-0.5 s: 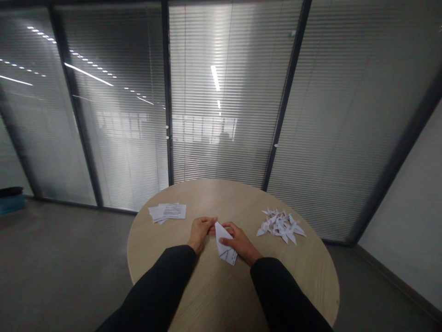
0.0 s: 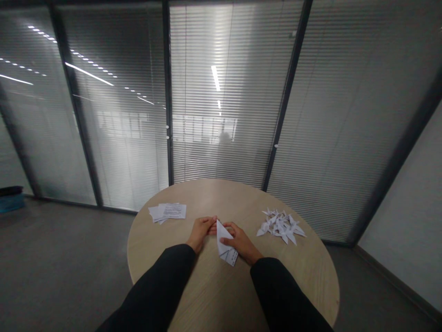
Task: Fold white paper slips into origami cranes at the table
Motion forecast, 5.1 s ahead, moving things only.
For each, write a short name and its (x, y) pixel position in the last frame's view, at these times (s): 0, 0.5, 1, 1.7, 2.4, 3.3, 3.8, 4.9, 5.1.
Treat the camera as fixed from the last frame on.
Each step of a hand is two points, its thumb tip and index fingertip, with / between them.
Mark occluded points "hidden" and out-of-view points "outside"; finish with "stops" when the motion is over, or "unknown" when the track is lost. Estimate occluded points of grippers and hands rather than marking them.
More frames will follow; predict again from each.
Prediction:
left hand: (219, 217)/(219, 223) (219, 218)/(219, 222) (219, 217)/(219, 221) (219, 217)/(218, 226) (221, 220)/(220, 226) (224, 223)/(223, 228) (225, 224)/(224, 227) (225, 226)/(222, 233) (229, 233)/(225, 241)
right hand: (220, 241)/(223, 228) (220, 241)/(222, 226) (219, 240)/(222, 241) (219, 239)/(221, 242) (220, 237)/(220, 238) (221, 234)/(220, 235) (221, 233)/(221, 237) (226, 225)/(227, 234) (226, 226)/(225, 226)

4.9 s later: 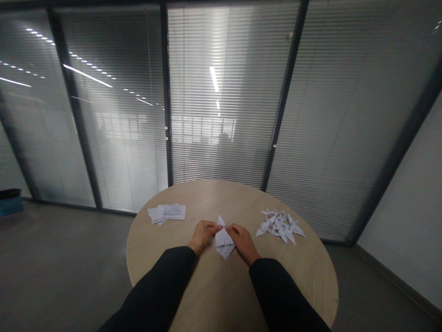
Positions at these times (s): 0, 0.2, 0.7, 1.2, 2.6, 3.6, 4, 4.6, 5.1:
partly folded white printed paper: (224, 241) (226, 250) (225, 255) (226, 255) (227, 254) (225, 244) (223, 248) stops
left hand: (224, 226)/(221, 234) (228, 233)/(224, 242) (230, 239)/(224, 245) (230, 239)/(223, 246) (232, 236)/(225, 246) (224, 225)/(221, 236) (224, 226)/(220, 231) (223, 222)/(221, 228) (218, 218)/(220, 225)

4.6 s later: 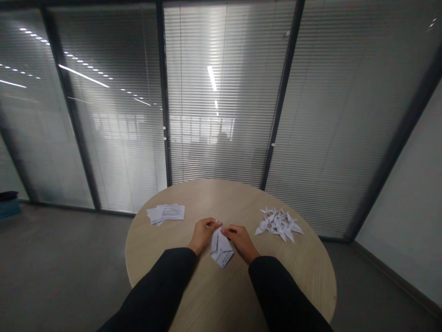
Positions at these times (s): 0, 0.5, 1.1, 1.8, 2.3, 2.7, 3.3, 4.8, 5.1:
partly folded white printed paper: (221, 248) (219, 248) (224, 232) (221, 236) (222, 234) (221, 233) (218, 233) (213, 233) (214, 233)
left hand: (222, 222)/(220, 228) (217, 218)/(219, 224) (226, 228)/(217, 209) (219, 227)/(223, 225) (221, 221)/(222, 228) (220, 219)/(222, 225) (216, 216)/(218, 224) (208, 215)/(214, 220) (212, 213)/(215, 221)
right hand: (222, 230)/(220, 234) (222, 233)/(221, 238) (229, 223)/(227, 226) (223, 228)/(230, 214) (229, 230)/(231, 215) (229, 222)/(229, 218) (227, 225)/(222, 220) (224, 232)/(216, 225) (223, 233)/(215, 226)

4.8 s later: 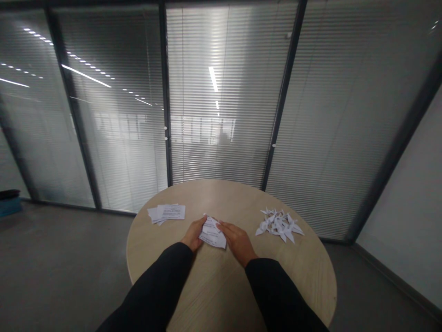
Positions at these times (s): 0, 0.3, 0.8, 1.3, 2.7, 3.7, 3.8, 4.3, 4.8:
partly folded white printed paper: (213, 233) (213, 233) (212, 233) (217, 239) (217, 245) stops
left hand: (208, 215)/(213, 220) (211, 213)/(214, 221) (217, 219)/(216, 222) (222, 225)/(222, 224) (222, 224)/(219, 224) stops
right hand: (223, 232)/(215, 225) (223, 233)/(214, 227) (222, 227)/(220, 222) (219, 230)/(220, 238) stops

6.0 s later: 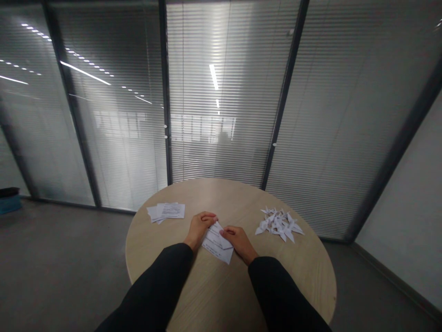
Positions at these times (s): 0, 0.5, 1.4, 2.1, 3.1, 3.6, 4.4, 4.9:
left hand: (219, 219)/(216, 217) (219, 219)/(216, 217) (221, 220)/(218, 223) (218, 216)/(218, 224) (219, 220)/(216, 224) (223, 226)/(219, 226) (224, 227)/(219, 228) (219, 219)/(218, 228)

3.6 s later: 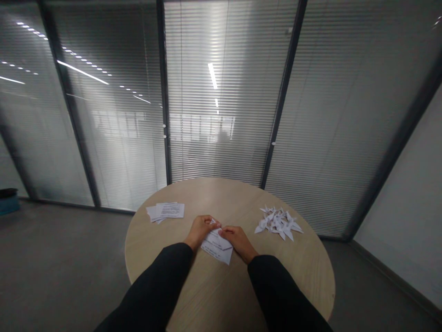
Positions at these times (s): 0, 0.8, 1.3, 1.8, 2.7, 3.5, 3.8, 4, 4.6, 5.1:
partly folded white printed paper: (218, 244) (217, 246) (217, 244) (217, 243) (222, 235) (217, 216) (217, 217) (219, 219) (222, 220) (224, 221)
left hand: (222, 225)/(218, 226) (223, 226)/(218, 227) (219, 218)/(218, 227) (217, 217)/(218, 225) (217, 220)/(215, 221) (212, 216)/(213, 219) (213, 216)/(214, 218) (215, 219)/(215, 221) (217, 223)/(220, 223) (222, 226)/(225, 229)
right hand: (219, 232)/(218, 237) (220, 230)/(221, 241) (220, 229)/(219, 238) (221, 229)/(218, 236) (227, 223)/(226, 223) (233, 227)/(229, 210) (224, 228)/(222, 216) (224, 229)/(223, 220) (223, 226)/(225, 230) (226, 223)/(228, 226)

